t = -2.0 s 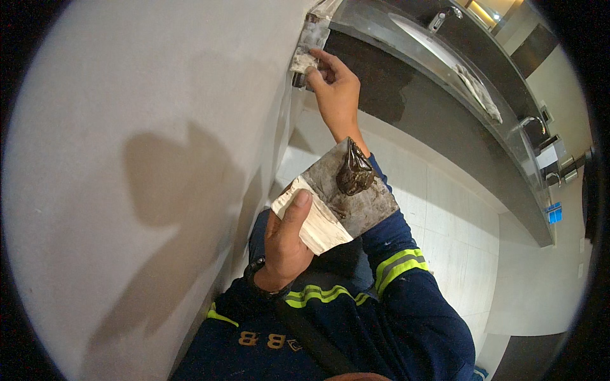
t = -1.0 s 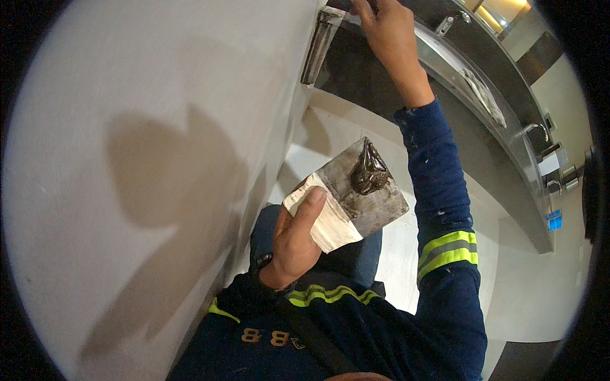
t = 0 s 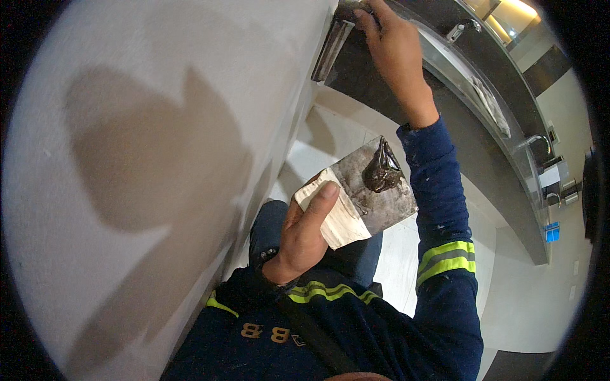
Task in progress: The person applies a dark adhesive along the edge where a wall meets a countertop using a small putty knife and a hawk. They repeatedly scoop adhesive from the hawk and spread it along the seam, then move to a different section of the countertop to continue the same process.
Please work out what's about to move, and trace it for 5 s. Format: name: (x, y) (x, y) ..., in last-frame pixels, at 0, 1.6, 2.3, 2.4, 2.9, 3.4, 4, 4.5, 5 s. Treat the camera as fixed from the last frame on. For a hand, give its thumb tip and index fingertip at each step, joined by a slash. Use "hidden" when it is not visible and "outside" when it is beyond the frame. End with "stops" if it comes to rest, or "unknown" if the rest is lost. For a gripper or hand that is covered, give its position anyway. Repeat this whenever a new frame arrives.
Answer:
wide metal scraper (hawk) with white taped grip: (356, 192) (339, 194) (343, 193) (341, 195) (342, 200) (342, 193) (345, 193) (349, 180) (356, 185)
small narrow putty knife: (353, 10) (340, 39) (339, 43) (338, 44) (338, 42) (336, 44) (337, 44) (347, 67) (443, 97)
left hand: (329, 183)/(351, 165) (308, 201)/(308, 175) (318, 197)/(310, 169) (320, 200)/(309, 171) (330, 217)/(307, 175) (326, 212)/(309, 174) (302, 189)/(323, 169) (307, 169)/(329, 150) (326, 175)/(337, 158)
right hand: (362, 12)/(368, 8) (336, 53)/(347, 36) (334, 58)/(346, 40) (333, 60)/(346, 42) (336, 56)/(343, 41) (334, 57)/(341, 41) (339, 59)/(341, 42) (349, 81)/(350, 61) (451, 121)/(455, 91)

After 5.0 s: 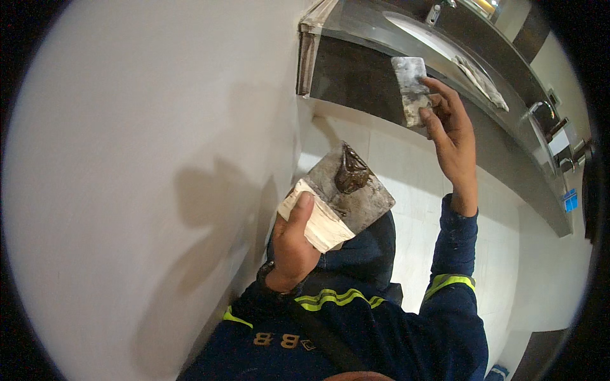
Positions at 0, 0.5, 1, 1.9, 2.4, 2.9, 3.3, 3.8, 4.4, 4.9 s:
wide metal scraper (hawk) with white taped grip: (335, 197) (330, 205) (333, 207) (333, 207) (334, 208) (338, 206) (335, 210) (289, 216) (370, 145) (450, 113)
small narrow putty knife: (413, 90) (408, 99) (363, 39) (334, 25) (318, 32) (326, 49) (361, 153) (377, 186) (374, 180) (412, 225)
left hand: (303, 193)/(317, 174) (297, 203)/(313, 182) (299, 205)/(318, 184) (299, 205)/(319, 184) (298, 206)/(318, 184) (300, 202)/(317, 182) (304, 204)/(318, 189) (265, 202)/(286, 194) (349, 120)/(362, 118) (448, 71)/(419, 78)
right hand: (425, 113)/(425, 81) (421, 114)/(415, 90) (378, 37)/(361, 25) (340, 12)/(336, 13) (332, 30)/(326, 23) (340, 56)/(331, 44) (376, 164)/(369, 146) (386, 196)/(389, 180) (387, 188)/(381, 172) (416, 240)/(403, 239)

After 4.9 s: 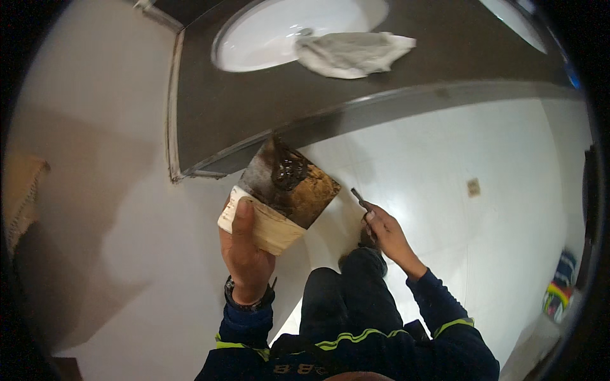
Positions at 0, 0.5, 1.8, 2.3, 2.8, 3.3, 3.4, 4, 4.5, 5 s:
wide metal scraper (hawk) with white taped grip: (276, 196) (492, 317) hidden hidden hidden hidden hidden hidden hidden hidden
small narrow putty knife: (363, 203) (549, 293) hidden hidden hidden hidden hidden hidden hidden hidden
left hand: (239, 205)/(247, 182) (482, 360)/(478, 278) unknown
right hand: (369, 217)/(364, 215) (550, 310)/(534, 309) unknown

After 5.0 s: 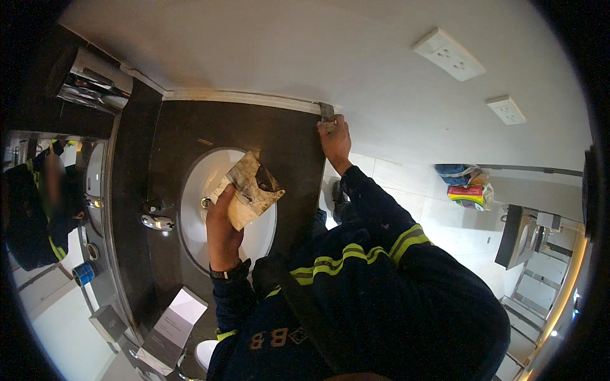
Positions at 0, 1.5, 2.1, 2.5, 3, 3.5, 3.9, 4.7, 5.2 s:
wide metal scraper (hawk) with white taped grip: (247, 190) (247, 164) (247, 146) (224, 167) (223, 184) (220, 182) (224, 182) (260, 157) (310, 151)
small narrow putty knife: (328, 117) (331, 115) (309, 134) (317, 126) (318, 116) (317, 113) (316, 113) (340, 110) (347, 136)
left hand: (229, 190)/(234, 181) (231, 160)/(235, 155) (237, 145)/(236, 139) (217, 180)/(211, 164) (220, 192)/(208, 176) (197, 188)/(204, 176) (203, 188)/(208, 176) (260, 172)/(246, 151) (291, 143)/(298, 132)
right hand: (321, 123)/(333, 119) (336, 131)/(333, 112) (330, 152)/(312, 131) (317, 129)/(319, 128) (320, 123)/(319, 118) (317, 119)/(315, 112) (314, 117)/(315, 112) (353, 118)/(346, 108) (352, 132)/(338, 129)

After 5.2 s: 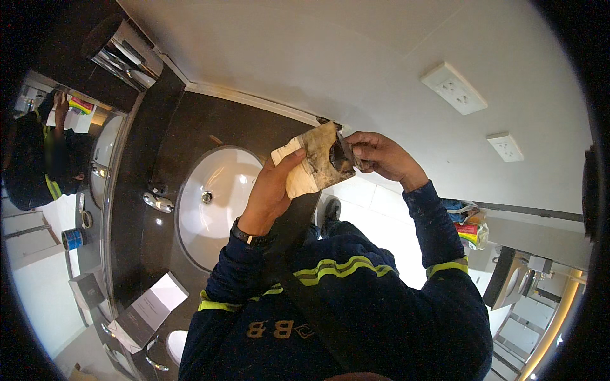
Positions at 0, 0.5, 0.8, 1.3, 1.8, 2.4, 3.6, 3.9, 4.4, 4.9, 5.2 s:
wide metal scraper (hawk) with white taped grip: (315, 160) (255, 173) (253, 180) (247, 183) (248, 183) (245, 188) (247, 186) (252, 192) (305, 181) (419, 184) (440, 200)
small narrow putty knife: (351, 152) (346, 148) (332, 127) (342, 127) (332, 128) (327, 124) (344, 132) (349, 138) (388, 142) (440, 168) (465, 171)
left hand: (298, 150)/(307, 141) (241, 174)/(245, 162) (236, 181)/(240, 169) (233, 184)/(237, 173) (239, 194)/(235, 175) (237, 193)/(232, 177) (241, 192)/(237, 178) (253, 206)/(241, 182) (291, 178)/(296, 166) (412, 181)/(409, 163) (436, 204)/(429, 181)
right hand: (355, 150)/(343, 145) (359, 149)/(353, 142) (344, 131)/(340, 124) (340, 130)/(342, 125) (335, 129)/(340, 130) (330, 128)/(329, 122) (348, 137)/(348, 129) (351, 141)/(352, 135) (404, 148)/(395, 136) (456, 172)/(440, 155) (479, 178)/(473, 156)

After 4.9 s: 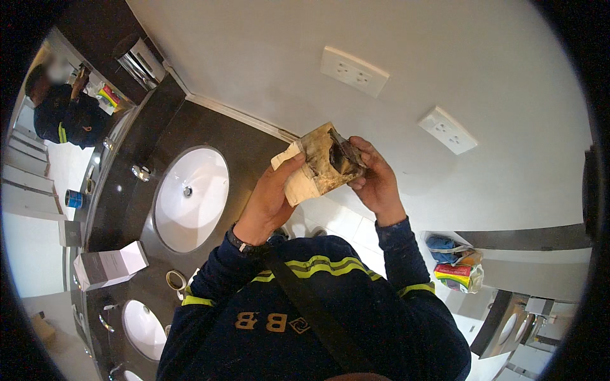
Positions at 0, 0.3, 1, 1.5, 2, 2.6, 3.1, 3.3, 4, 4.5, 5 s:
wide metal scraper (hawk) with white taped grip: (316, 164) (327, 173) (342, 159) (325, 145) (212, 156) (155, 180) (152, 180) (153, 180) (157, 179) (162, 178) (215, 152)
small narrow putty knife: (349, 152) (383, 156) (430, 147) (396, 122) (312, 110) (287, 136) (284, 131) (284, 131) (283, 135) (289, 138) (276, 126)
left hand: (299, 155)/(310, 145) (311, 170)/(314, 153) (326, 162)/(331, 151) (326, 162)/(318, 133) (206, 163)/(209, 160) (145, 185)/(151, 185) (143, 186)/(149, 184) (145, 186)/(150, 185) (148, 183)/(154, 184) (152, 180)/(157, 175) (203, 150)/(215, 143)
right hand: (369, 156)/(351, 140) (402, 163)/(394, 140) (443, 169)/(447, 161) (406, 144)/(413, 134) (321, 126)/(322, 114) (291, 139)/(294, 135) (289, 133)/(292, 127) (289, 132)/(291, 126) (293, 137)/(290, 134) (300, 141)/(298, 137) (289, 123)/(278, 117)

